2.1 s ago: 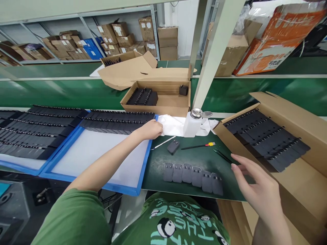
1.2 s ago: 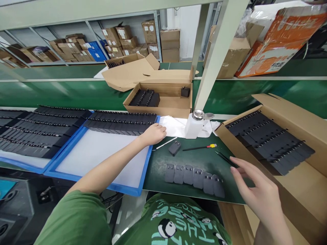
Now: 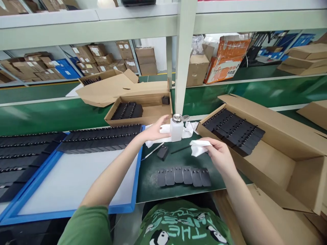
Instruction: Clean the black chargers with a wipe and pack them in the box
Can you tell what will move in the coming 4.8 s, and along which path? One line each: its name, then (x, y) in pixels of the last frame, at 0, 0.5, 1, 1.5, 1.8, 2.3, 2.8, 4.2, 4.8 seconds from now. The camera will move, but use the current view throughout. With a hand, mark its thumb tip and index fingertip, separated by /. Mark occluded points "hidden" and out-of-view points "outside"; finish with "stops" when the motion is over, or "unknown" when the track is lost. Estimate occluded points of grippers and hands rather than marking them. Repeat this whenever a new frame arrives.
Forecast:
white cleaning wipe: (199, 147) (196, 136) (193, 119) (189, 118) (187, 117) (188, 116) (188, 118) hidden (168, 172)
white solvent dispenser bottle: (177, 129) (187, 120) (187, 105) (183, 103) (182, 102) (184, 102) (181, 105) (179, 119) (179, 119)
left hand: (171, 135)/(171, 117) (185, 131)/(186, 118) (178, 114)/(180, 101) (173, 111)/(176, 98) (170, 110)/(175, 96) (172, 110)/(176, 95) (173, 114)/(175, 101) (173, 143)/(169, 123) (162, 187)/(166, 162)
right hand: (202, 144)/(198, 141) (207, 134)/(207, 128) (201, 112)/(196, 112) unknown

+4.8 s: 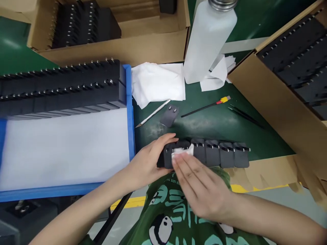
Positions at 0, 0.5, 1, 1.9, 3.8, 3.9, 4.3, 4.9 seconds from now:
white cleaning wipe: (183, 152) (203, 150) (184, 153) hidden (284, 143) (277, 144) (272, 162) (273, 128)
single black charger: (168, 155) (168, 155) (168, 155) (168, 155) (157, 159) (157, 159) (155, 158) (153, 157)
left hand: (171, 163)/(177, 135) (176, 166)/(177, 132) (173, 165)/(178, 134) (193, 197)/(204, 185) (170, 167)/(166, 135) (176, 162)/(179, 135) (200, 157)/(197, 136) (223, 189)/(229, 168)
right hand: (178, 180)/(171, 165) (213, 182)/(195, 165) (188, 181)/(173, 163) unknown

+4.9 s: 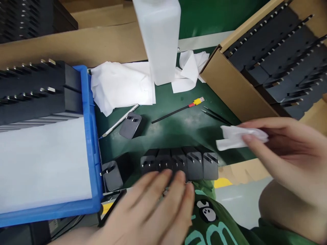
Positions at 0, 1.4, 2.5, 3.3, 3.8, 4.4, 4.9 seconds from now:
white cleaning wipe: (239, 137) (166, 152) (162, 151) (206, 148) (218, 149) (192, 146) (250, 154)
left hand: (184, 209)/(191, 184) (192, 189)/(218, 181) (190, 196)/(217, 181) (189, 199)/(215, 179) (190, 201)/(214, 177) (189, 203)/(213, 179) (193, 205)/(214, 179)
right hand: (242, 138)/(243, 128) (172, 152)/(176, 165) (161, 154)/(164, 157) (207, 152)/(209, 155) (216, 154)/(222, 156) (191, 150)/(197, 153) (244, 155)/(250, 151)

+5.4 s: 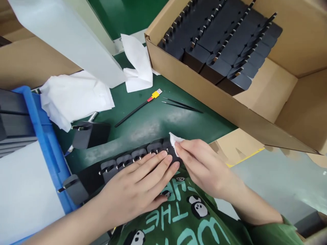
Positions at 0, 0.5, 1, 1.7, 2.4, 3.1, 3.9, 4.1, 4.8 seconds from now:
white cleaning wipe: (175, 142) (201, 161) (187, 179) hidden (228, 216) (193, 165) (171, 120) stops
single black charger: (78, 189) (78, 189) (78, 189) (78, 189) (78, 189) (78, 189) (78, 189) (78, 189) (109, 182)
pair of black chargers: (117, 167) (117, 167) (117, 174) hidden (113, 214) (130, 171) (127, 172) (127, 172) (126, 175)
group of three black chargers: (154, 150) (154, 150) (153, 163) hidden (170, 196) (164, 162) stops
left hand: (168, 191)/(176, 165) (123, 190)/(90, 155) (133, 177)/(125, 156) unknown
right hand: (185, 160)/(171, 148) (199, 157)/(195, 129) (163, 169)/(153, 148) unknown

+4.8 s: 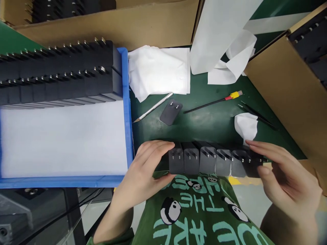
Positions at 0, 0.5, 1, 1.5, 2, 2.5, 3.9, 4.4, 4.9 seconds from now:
single black charger: (175, 160) (174, 160) (140, 151) stops
pair of black chargers: (200, 161) (199, 159) (205, 158) (200, 159) (206, 160) (202, 160) hidden (170, 186) (163, 220)
group of three black chargers: (239, 163) (239, 162) (234, 161) (235, 161) (239, 163) (230, 162) (217, 153) (235, 160) (235, 160)
left hand: (171, 166)/(176, 146) (172, 167)/(177, 146) (166, 173)/(166, 139) (207, 171)/(209, 143) (213, 173)/(212, 141) (209, 165)/(205, 147) unknown
right hand: (251, 165)/(252, 148) (228, 172)/(242, 147) (232, 175)/(252, 143) (230, 174)/(242, 145) (227, 178)/(247, 145) (217, 173)/(230, 150) (205, 160)/(216, 139) outside unknown

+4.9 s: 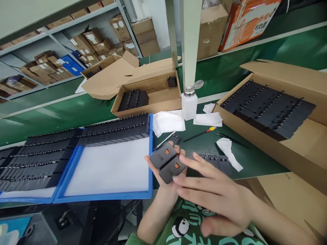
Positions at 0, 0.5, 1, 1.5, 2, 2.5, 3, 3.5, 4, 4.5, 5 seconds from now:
white cleaning wipe: (228, 151) (228, 151) (228, 151) (228, 151) (228, 151) (228, 151) (228, 151) (228, 151) (222, 144) (178, 146) (176, 147)
pair of black chargers: (168, 162) (171, 157) (183, 153) (239, 141) (297, 129) (294, 113) (255, 116) (281, 131) stops
group of three black chargers: (216, 163) (216, 163) (216, 163) (216, 163) (216, 163) (216, 163) (216, 163) (216, 163) (221, 160) (193, 169) (190, 173)
left hand: (147, 150)/(171, 146) (147, 153)/(168, 144) (162, 154)/(174, 144) (193, 157)/(199, 141) (244, 149)/(253, 130) (274, 103)/(276, 96) (250, 113)/(249, 109) (250, 164)/(238, 137) (226, 169)/(215, 151) (176, 143)/(195, 155) (177, 144)/(189, 155)
right hand: (196, 238)/(174, 193) (214, 165)/(205, 156) (205, 174)/(200, 152) (236, 160)/(226, 141) (312, 134)/(299, 106) (300, 106)/(291, 87) (255, 123)/(257, 118) (283, 152)/(282, 131) (231, 154)/(223, 147) (209, 159)/(187, 159) (207, 160)/(188, 149)

